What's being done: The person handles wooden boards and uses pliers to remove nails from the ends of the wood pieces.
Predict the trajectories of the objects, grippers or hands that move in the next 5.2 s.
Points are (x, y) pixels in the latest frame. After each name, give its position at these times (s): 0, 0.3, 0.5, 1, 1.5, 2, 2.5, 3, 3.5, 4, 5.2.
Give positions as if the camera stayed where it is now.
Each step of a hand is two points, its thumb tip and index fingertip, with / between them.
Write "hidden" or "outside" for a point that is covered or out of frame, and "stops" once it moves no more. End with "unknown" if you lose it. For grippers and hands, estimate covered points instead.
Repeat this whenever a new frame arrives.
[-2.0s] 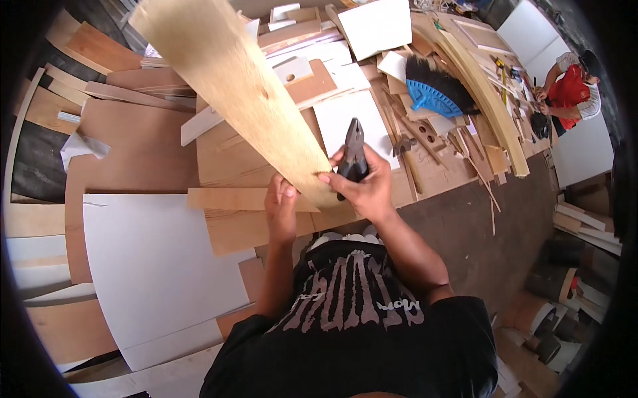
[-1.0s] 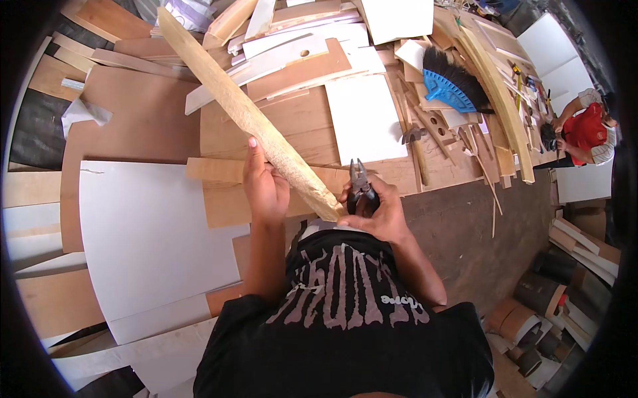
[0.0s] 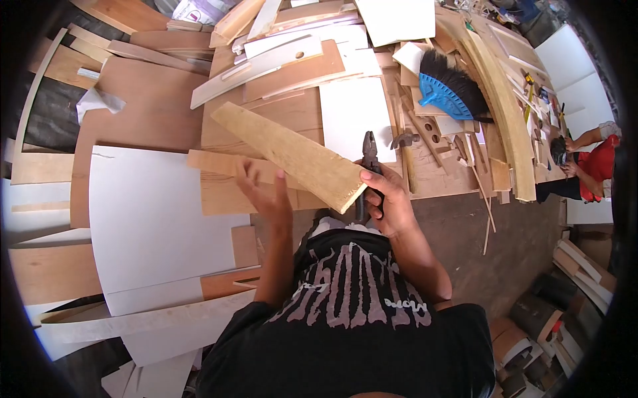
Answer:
pale wooden plank: (289, 154) (303, 169) (306, 176) (304, 190) (295, 199) (295, 196) (290, 197) (288, 183) (232, 155) (274, 171) (379, 172)
black pliers: (370, 164) (382, 158) (387, 157) (355, 204) (342, 213) (341, 211) (336, 210) (335, 199) (359, 201) (385, 165) (436, 172)
left hand: (272, 169)/(253, 154) (329, 206)/(334, 147) (337, 205)/(333, 149) (319, 195)/(300, 155) (312, 205)/(292, 167) (313, 204)/(296, 166) (306, 203)/(291, 166) (305, 184)/(291, 153) (240, 154)/(236, 155) (273, 167)/(283, 183) (378, 155)/(383, 170)
right hand: (364, 169)/(355, 169) (380, 167)/(369, 164) (385, 162)/(372, 161) (362, 204)/(344, 211) (348, 213)/(337, 225) (345, 209)/(332, 224) (340, 208)/(332, 225) (333, 194)/(327, 208) (357, 197)/(359, 218) (380, 158)/(377, 167) (430, 171)/(427, 175)

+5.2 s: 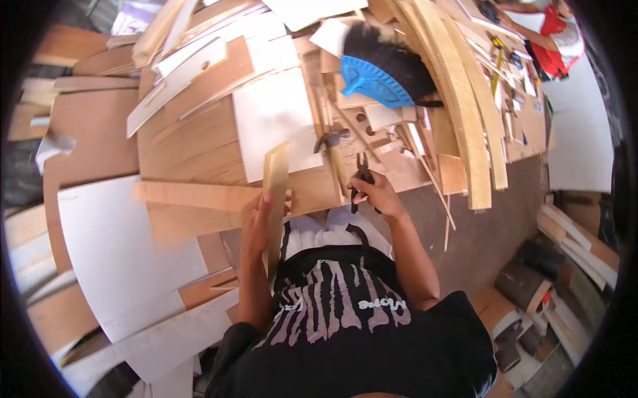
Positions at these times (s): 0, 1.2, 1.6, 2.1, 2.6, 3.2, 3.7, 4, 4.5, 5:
pale wooden plank: (274, 204) (198, 188) (190, 179) (191, 186) (151, 185) (156, 174) (202, 150) (227, 127) (241, 84) (359, 22)
black pliers: (363, 180) (212, 220) (197, 224) (193, 237) (190, 244) (218, 236) (239, 227) (267, 201) (306, 157) (371, 121)
left hand: (265, 190)/(285, 197) (151, 227)/(162, 210) (168, 233)/(179, 224) (170, 238)/(182, 228) (127, 215)/(151, 201) (121, 211)/(159, 178) (164, 191)/(194, 170) (227, 197)/(237, 184) (246, 128)/(252, 118) (336, 77)/(335, 67)
right hand: (353, 182)/(353, 184) (189, 226)/(198, 212) (178, 227)/(190, 216) (179, 241)/(189, 231) (179, 253)/(183, 238) (201, 252)/(213, 222) (217, 243)/(225, 218) (246, 218)/(254, 196) (285, 173)/(292, 160) (348, 114)/(357, 110)

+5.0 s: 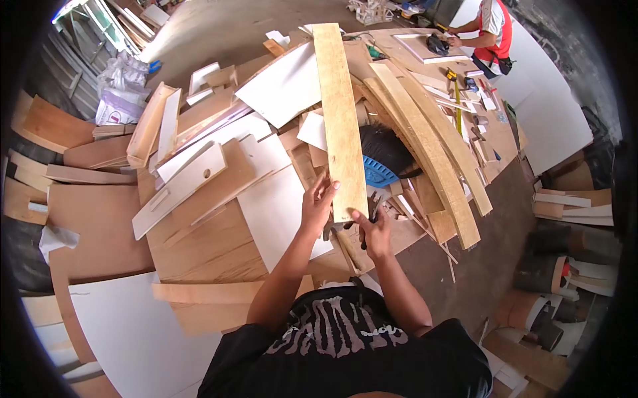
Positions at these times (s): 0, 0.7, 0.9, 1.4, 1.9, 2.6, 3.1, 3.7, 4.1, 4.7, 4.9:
wooden plank with protruding nails: (431, 147) (431, 147) (431, 147) (431, 147) (431, 147) (428, 164) (430, 163) (439, 159) (411, 229) (342, 355) (319, 366)
black pliers: (371, 212) (366, 169) (369, 177) (390, 261) (466, 289) (484, 235) (478, 230) (489, 241) (491, 270) (409, 354) (381, 374)
left hand: (337, 183)/(331, 170) (347, 220)/(343, 208) (345, 225)/(343, 214) (366, 248)/(370, 239) (431, 243)/(431, 233) (446, 223)/(461, 214) (445, 226)/(461, 217) (464, 244)/(478, 237) (481, 298)/(491, 292) (401, 376)/(393, 378) (373, 393)/(354, 394)
right hand: (353, 212)/(357, 205) (352, 162)/(356, 161) (353, 173)/(363, 173) (378, 264)/(383, 260) (465, 280)/(464, 281) (483, 234)/(478, 229) (475, 227)/(468, 229) (484, 244)/(480, 246) (491, 283)/(477, 275) (409, 354)/(402, 359) (377, 375)/(379, 378)

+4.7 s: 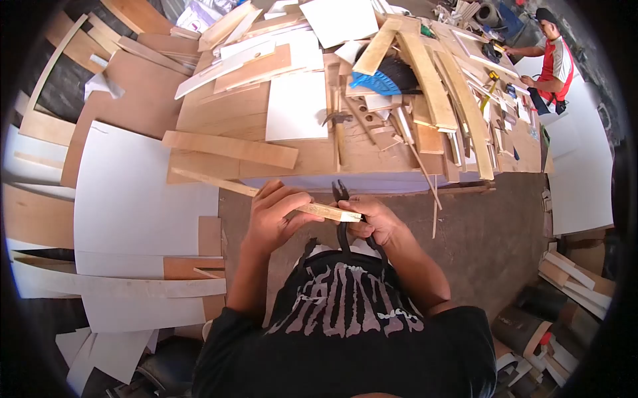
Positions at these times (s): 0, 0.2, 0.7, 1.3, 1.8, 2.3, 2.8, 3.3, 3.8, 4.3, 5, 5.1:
wooden plank with protruding nails: (279, 199) (257, 206) (226, 230) (228, 236) (241, 249) (253, 258) (253, 262) (254, 268) (255, 264) (259, 257) stops
black pliers: (343, 206) (302, 224) (277, 234) (269, 261) (279, 237) (278, 242) (286, 246) (286, 261) (288, 260) (295, 258) stops
left hand: (318, 217)/(307, 203) (278, 233)/(258, 217) (234, 242)/(212, 226) (219, 237)/(211, 228) (233, 234)/(225, 238) (243, 239)/(234, 245) (250, 245)/(241, 248) (252, 250)/(249, 255) (247, 245)/(246, 254) (248, 240)/(251, 249) (251, 238)/(258, 245) (253, 240)/(257, 246)
right hand: (341, 198)/(333, 215) (296, 220)/(298, 237) (270, 222)/(266, 235) (278, 276)/(263, 256) (279, 243)/(276, 228) (277, 248)/(276, 232) (289, 248)/(288, 236) (278, 266)/(287, 261) (282, 265)/(290, 261) (287, 269)/(295, 260) (299, 268)/(304, 258) (299, 268)/(304, 259)

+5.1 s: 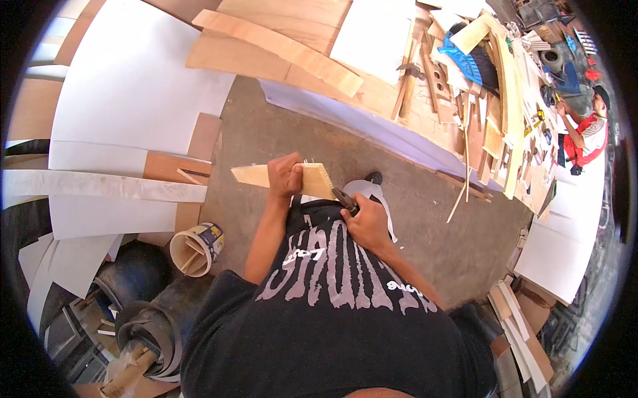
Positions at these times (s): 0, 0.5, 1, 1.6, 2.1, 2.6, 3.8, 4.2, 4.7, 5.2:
wooden plank with protruding nails: (284, 178) (257, 179) (300, 204) (322, 184) (328, 187) (312, 180) (303, 169) (322, 157) (334, 137) (332, 141)
black pliers: (346, 201) (369, 207) (388, 228) (404, 199) (381, 219) (385, 231) (362, 219) (359, 208) (389, 187) (390, 185)
left hand: (302, 163)/(297, 171) (317, 157)/(294, 169) (339, 184)/(324, 195) (355, 204)/(349, 155) (359, 195)/(345, 155) (357, 191)/(344, 149) (342, 179)/(333, 138) (344, 168)/(340, 128) (365, 148)/(349, 98) (373, 154)/(354, 99)
right hand: (343, 212)/(350, 203) (376, 218)/(385, 208) (415, 234)/(418, 227) (392, 222)/(407, 221) (377, 241)/(393, 231) (371, 248)/(377, 241) (370, 237)/(368, 231) (377, 223)/(369, 219) (387, 213)/(387, 204) (394, 209)/(391, 193)

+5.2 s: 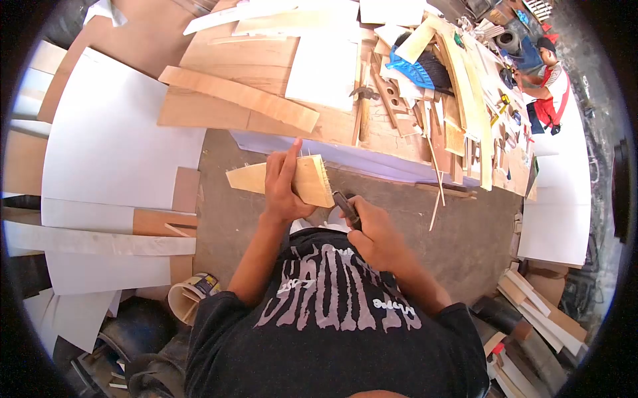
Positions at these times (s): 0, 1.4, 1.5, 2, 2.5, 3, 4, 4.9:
wooden plank with protruding nails: (284, 179) (256, 216) (255, 216) (251, 219) (255, 221) (263, 217) (336, 133) (352, 120)
black pliers: (347, 209) (327, 233) (326, 231) (322, 230) (325, 217) (331, 206) (403, 134) (387, 135)
left hand: (326, 184)/(296, 138) (298, 210)/(258, 172) (297, 209)/(256, 174) (298, 209)/(249, 177) (298, 204)/(254, 177) (310, 203)/(262, 176) (348, 135)/(327, 99) (362, 128)/(349, 91)
right hand: (354, 230)/(350, 215) (327, 243)/(325, 215) (326, 242)/(325, 213) (322, 243)/(324, 213) (329, 234)/(339, 208) (329, 223)/(348, 214) (392, 136)/(398, 145) (380, 128)/(383, 141)

